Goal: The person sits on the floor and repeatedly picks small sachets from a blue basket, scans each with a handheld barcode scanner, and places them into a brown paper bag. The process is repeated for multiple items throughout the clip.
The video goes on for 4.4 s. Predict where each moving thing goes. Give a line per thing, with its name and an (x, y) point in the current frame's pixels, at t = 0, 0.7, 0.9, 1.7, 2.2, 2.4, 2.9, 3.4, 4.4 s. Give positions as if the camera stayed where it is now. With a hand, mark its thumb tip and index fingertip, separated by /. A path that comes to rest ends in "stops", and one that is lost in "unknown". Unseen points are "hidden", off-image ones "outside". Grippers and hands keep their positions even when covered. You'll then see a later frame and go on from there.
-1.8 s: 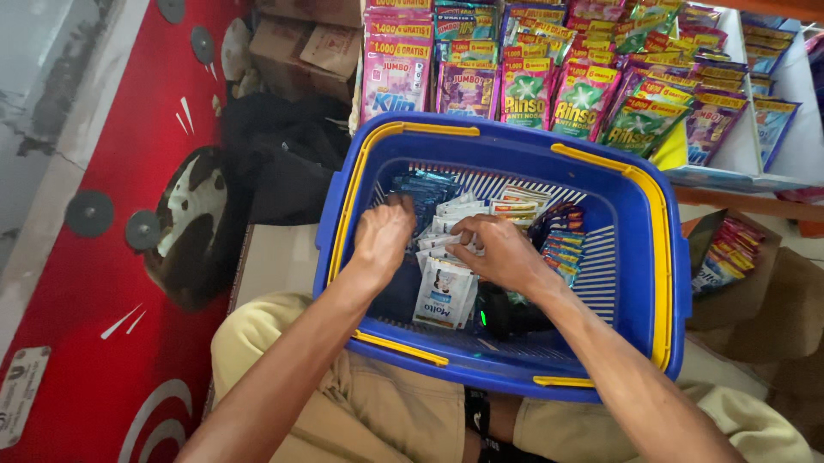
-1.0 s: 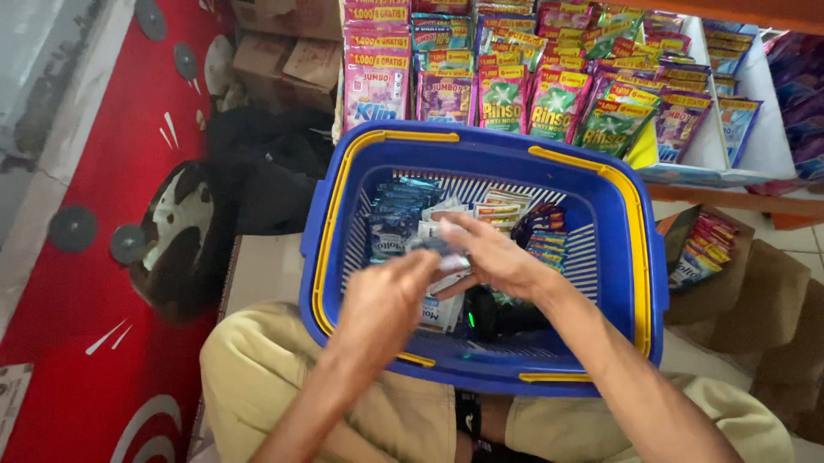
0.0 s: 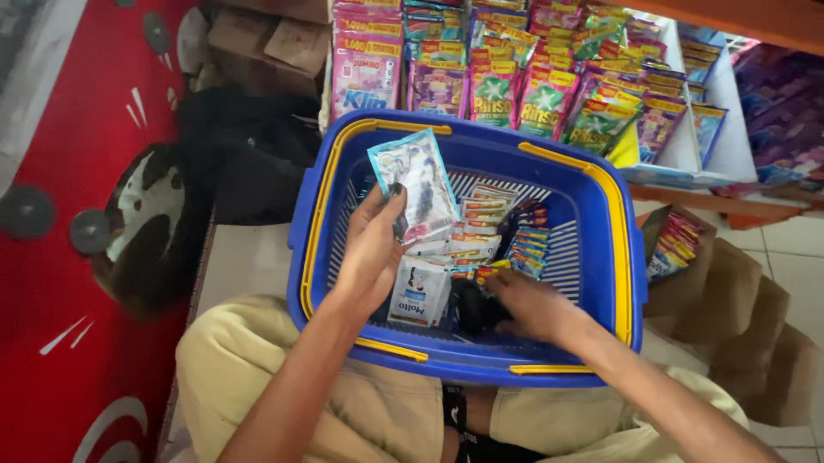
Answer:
black handheld barcode scanner: (476, 306) (470, 307) (473, 307) (509, 253) (513, 270) (512, 269) (476, 253) (492, 282) (492, 282)
blue Molto sachet: (415, 188) (416, 195) (419, 195) (405, 197) (409, 199) (411, 200) (402, 196) (478, 223) (682, 266)
left hand: (405, 186)/(405, 170) (403, 197)/(399, 181) (403, 199)/(400, 184) (404, 209)/(391, 179) (406, 216)/(402, 186) (406, 215)/(404, 183) (422, 239)/(390, 185) (486, 259)/(477, 192) (680, 284)/(701, 279)
right hand: (494, 325)/(485, 284) (477, 333)/(483, 299) (474, 336)/(482, 295) (497, 281)/(500, 285) (524, 294)/(512, 325) (526, 289)/(507, 320) (494, 280)/(485, 246) (525, 264)/(524, 220) (731, 265)/(724, 252)

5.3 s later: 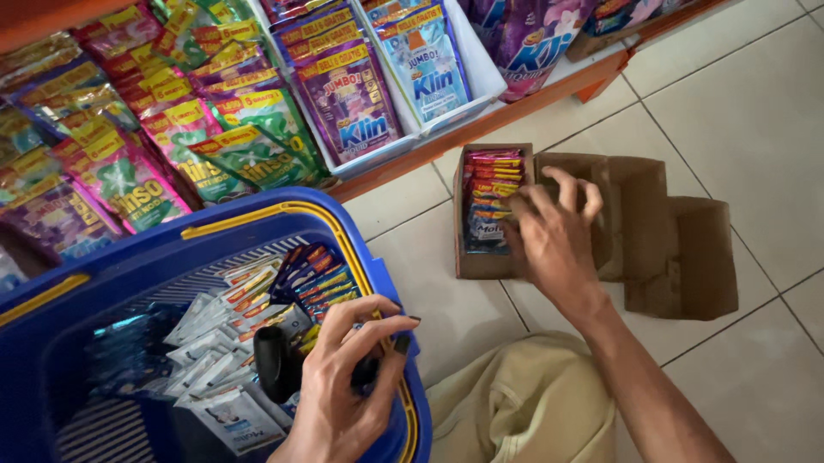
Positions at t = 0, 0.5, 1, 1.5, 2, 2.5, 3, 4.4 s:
black handheld barcode scanner: (283, 365) (283, 365) (283, 365) (283, 365) (283, 365) (283, 365) (283, 365) (187, 407)
blue Molto sachet: (82, 438) (82, 438) (82, 438) (78, 431) (74, 423) outside (9, 444) outside
left hand: (395, 344)/(415, 327) (220, 396)/(224, 372) (69, 390)/(74, 344) (88, 377)/(112, 372) outside/(30, 450) outside/(24, 399) outside outside
right hand: (506, 221)/(511, 207) (365, 351)/(366, 333) outside/(144, 458) (162, 404)/(164, 379) (110, 443)/(72, 390) outside (18, 453)/(32, 436) (186, 451)/(212, 447)

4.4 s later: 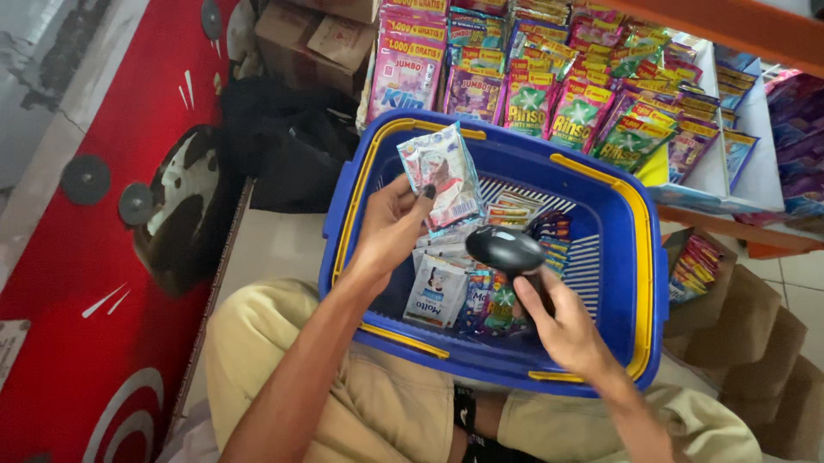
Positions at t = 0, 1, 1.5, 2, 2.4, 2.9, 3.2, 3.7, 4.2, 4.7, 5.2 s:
black handheld barcode scanner: (511, 257) (543, 229) (493, 256) (516, 278) stops
blue Molto sachet: (440, 176) (442, 176) (454, 191) (549, 240) (748, 283) (694, 292) (673, 297) stops
blue Molto sachet: hidden hidden hidden (412, 226) (412, 226) (412, 226) (412, 226) (412, 226) (412, 226) (412, 226) (427, 214)
left hand: (433, 188)/(434, 167) (432, 194)/(443, 174) (440, 201)/(451, 192) (530, 243)/(556, 239) (549, 311)/(555, 272) (545, 312)/(553, 279) (524, 306)/(529, 265) (537, 295)/(543, 262) (452, 247)/(444, 239) (390, 211)/(399, 201) (411, 211)/(419, 212)
right hand: (516, 281)/(507, 292) (536, 261)/(581, 204) (495, 286)/(506, 218) (540, 260)/(536, 268) (769, 293)/(778, 283) (744, 294)/(747, 290) (721, 298)/(732, 293) (714, 299)/(726, 291) (759, 282)/(760, 286) (533, 264)/(531, 241) (476, 255)/(469, 229)

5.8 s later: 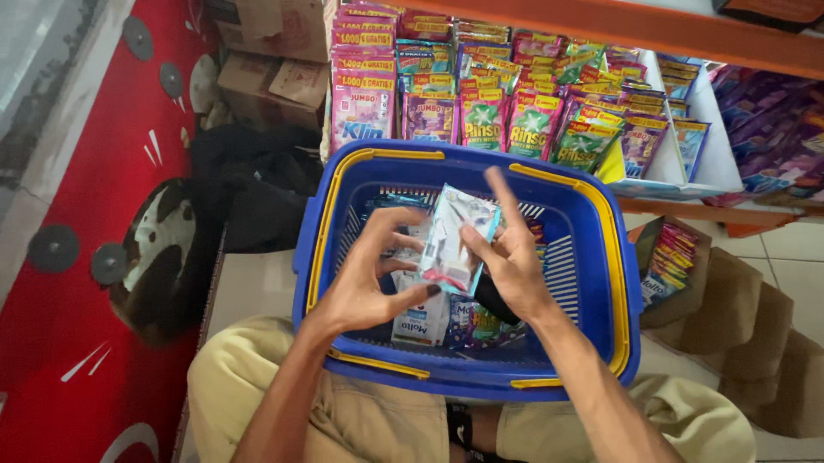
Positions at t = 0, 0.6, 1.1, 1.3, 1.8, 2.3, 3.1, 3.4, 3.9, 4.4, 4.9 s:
black handheld barcode scanner: (494, 298) (478, 281) (474, 273) (479, 256) (487, 268) (486, 276) (471, 285) (493, 309) stops
blue Molto sachet: (457, 239) (403, 217) (400, 216) (397, 212) (394, 209) (394, 210) (409, 223) (487, 239) (590, 280) (725, 284) (670, 286)
left hand: (437, 293)/(436, 252) (405, 227)/(405, 205) (384, 219)/(393, 211) (378, 220)/(387, 210) (378, 222)/(388, 206) (378, 220)/(390, 205) (399, 225)/(407, 222) (481, 265)/(484, 244) (585, 296)/(596, 272) (715, 284)/(724, 265) (683, 281)/(694, 282)
right hand: (466, 237)/(479, 187) (479, 263)/(486, 254) (472, 309)/(484, 276) (473, 287)/(476, 272) (502, 292)/(470, 290) (509, 301)/(471, 303) (469, 279)/(463, 234) (467, 305)/(473, 254) (624, 293)/(620, 280) (755, 295)/(758, 287) (701, 287)/(705, 284)

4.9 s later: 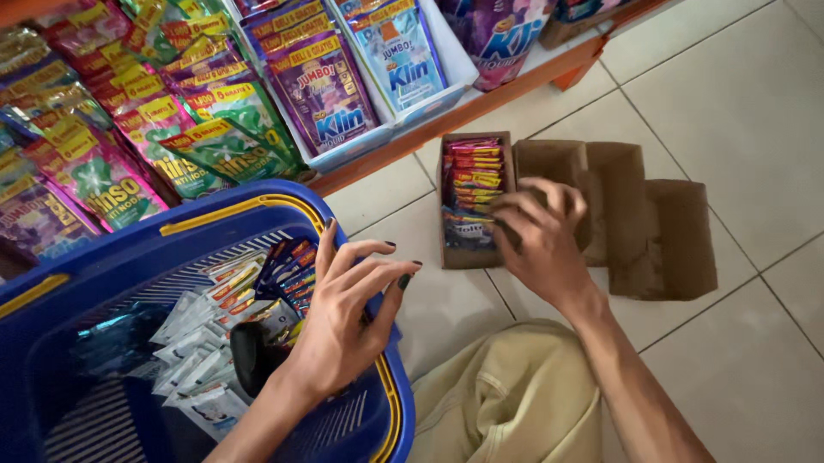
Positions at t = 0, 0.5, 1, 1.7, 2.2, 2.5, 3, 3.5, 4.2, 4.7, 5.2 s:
black handheld barcode scanner: (255, 359) (255, 359) (255, 359) (255, 359) (255, 359) (255, 359) (255, 359) (255, 359) (255, 359) (255, 359) (286, 332)
blue Molto sachet: (118, 380) (118, 380) (118, 380) (118, 380) (83, 389) outside outside outside outside outside outside
left hand: (402, 283)/(417, 274) (399, 284)/(418, 275) (293, 352)/(278, 300) outside outside outside outside/(59, 448) outside outside outside outside
right hand: (487, 225)/(490, 219) (502, 218)/(500, 215) (476, 247)/(473, 217) (122, 383)/(116, 377) (94, 368)/(100, 372) (15, 401)/(3, 399) outside outside/(62, 428) (46, 440)/(58, 405) (83, 382)/(101, 394) (269, 404)/(284, 334)

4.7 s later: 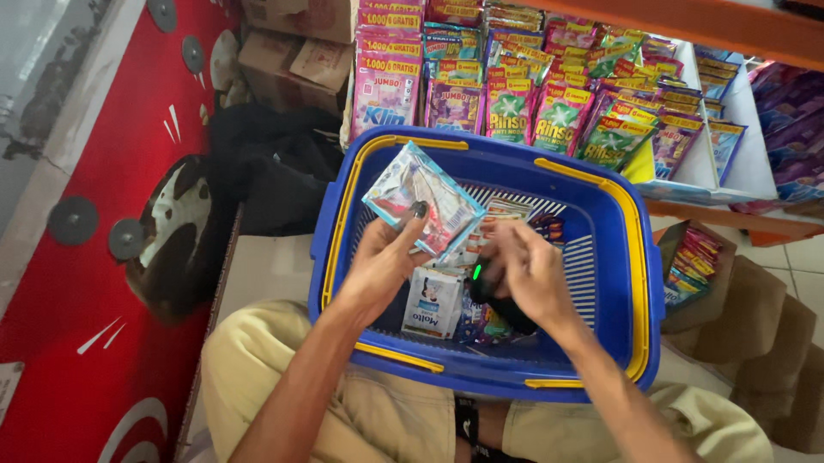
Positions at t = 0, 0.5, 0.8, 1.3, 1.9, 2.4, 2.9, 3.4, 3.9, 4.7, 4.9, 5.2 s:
black handheld barcode scanner: (497, 293) (491, 280) (493, 267) (507, 267) (511, 279) (496, 271) (486, 291) (513, 327) stops
blue Molto sachet: (424, 202) (407, 204) (406, 201) (402, 205) (407, 209) (412, 212) (434, 230) (522, 258) (710, 309) (686, 294) stops
left hand: (425, 217)/(439, 210) (415, 215)/(417, 205) (414, 210)/(417, 203) (397, 209)/(405, 194) (402, 211)/(414, 199) (436, 245)/(416, 210) (428, 227)/(434, 247) (509, 251)/(509, 282) (640, 285)/(636, 296) (566, 293)/(566, 282) (554, 289)/(563, 270) (550, 288)/(562, 267)
right hand: (517, 220)/(483, 234) (477, 317)/(508, 279) (485, 306)/(503, 274) (504, 298)/(503, 316) (512, 320)/(502, 315) (510, 302)/(511, 262) (514, 323)/(492, 251) (554, 299)/(547, 269) (700, 307)/(682, 299) (698, 298)/(700, 296) (698, 302)/(713, 297) (693, 304)/(717, 290)

